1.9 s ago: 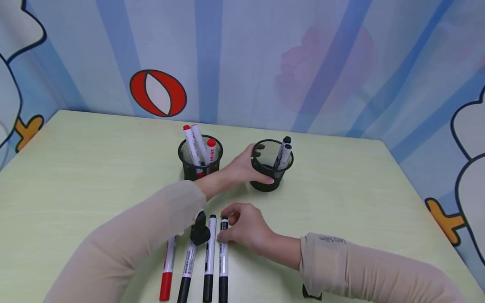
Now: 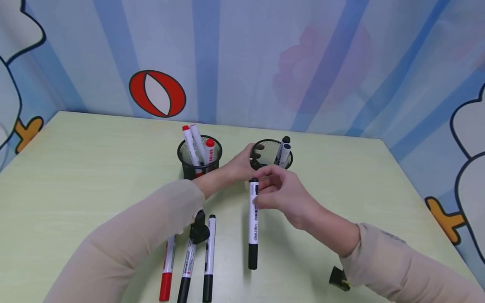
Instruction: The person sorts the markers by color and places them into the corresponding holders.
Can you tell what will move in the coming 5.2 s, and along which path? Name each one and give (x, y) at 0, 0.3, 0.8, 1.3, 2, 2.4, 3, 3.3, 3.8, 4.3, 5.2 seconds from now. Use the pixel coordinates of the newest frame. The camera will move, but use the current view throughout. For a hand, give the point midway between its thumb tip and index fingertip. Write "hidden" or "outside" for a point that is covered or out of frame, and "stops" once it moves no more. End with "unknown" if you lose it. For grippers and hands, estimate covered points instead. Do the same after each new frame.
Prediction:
white marker with black cap: (253, 223) (263, 200) (289, 161) (296, 135) (286, 140) (283, 148) (276, 158) (273, 161) (273, 161) (271, 156) (271, 156)
right hand: (254, 187) (265, 168) (294, 136) (306, 114) (292, 121) (289, 128) (279, 141) (275, 146) (274, 148) (276, 149) (272, 161)

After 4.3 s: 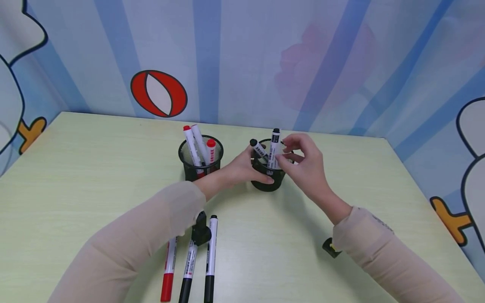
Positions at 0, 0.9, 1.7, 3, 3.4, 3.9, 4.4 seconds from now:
white marker with black cap: (211, 258) (211, 258) (211, 258) (211, 258) (216, 261) (241, 265) (263, 229)
right hand: (277, 149) (273, 161) (227, 209) (214, 215) (214, 225) (229, 227) (253, 193)

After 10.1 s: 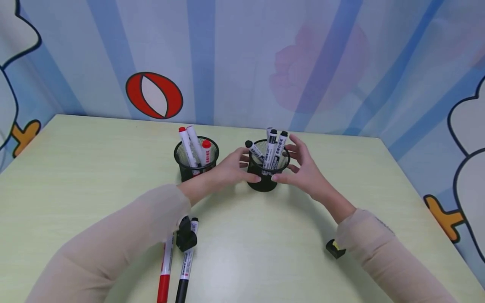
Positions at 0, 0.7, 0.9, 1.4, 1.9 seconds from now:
left hand: (254, 163) (250, 169) (248, 175) (239, 190) (220, 200)
right hand: (278, 154) (269, 160) stops

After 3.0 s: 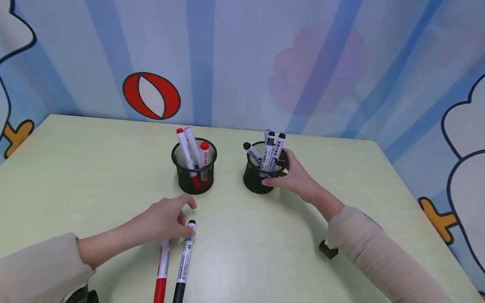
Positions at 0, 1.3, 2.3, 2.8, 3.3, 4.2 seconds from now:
white marker with black cap: (184, 265) (187, 266) (211, 249) (231, 229) (248, 209) (266, 174)
left hand: (201, 217) (208, 229) (230, 211) (247, 197) (261, 179) (274, 148)

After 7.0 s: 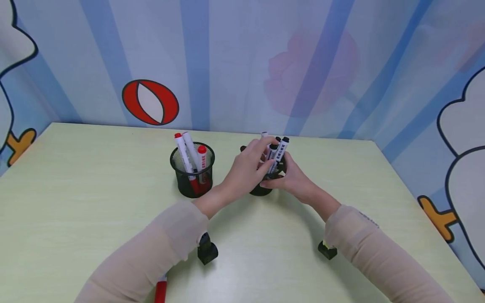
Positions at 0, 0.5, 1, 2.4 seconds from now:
left hand: (273, 152) (271, 150) (268, 153) (262, 149)
right hand: (263, 165) (263, 165) (263, 165) (273, 161)

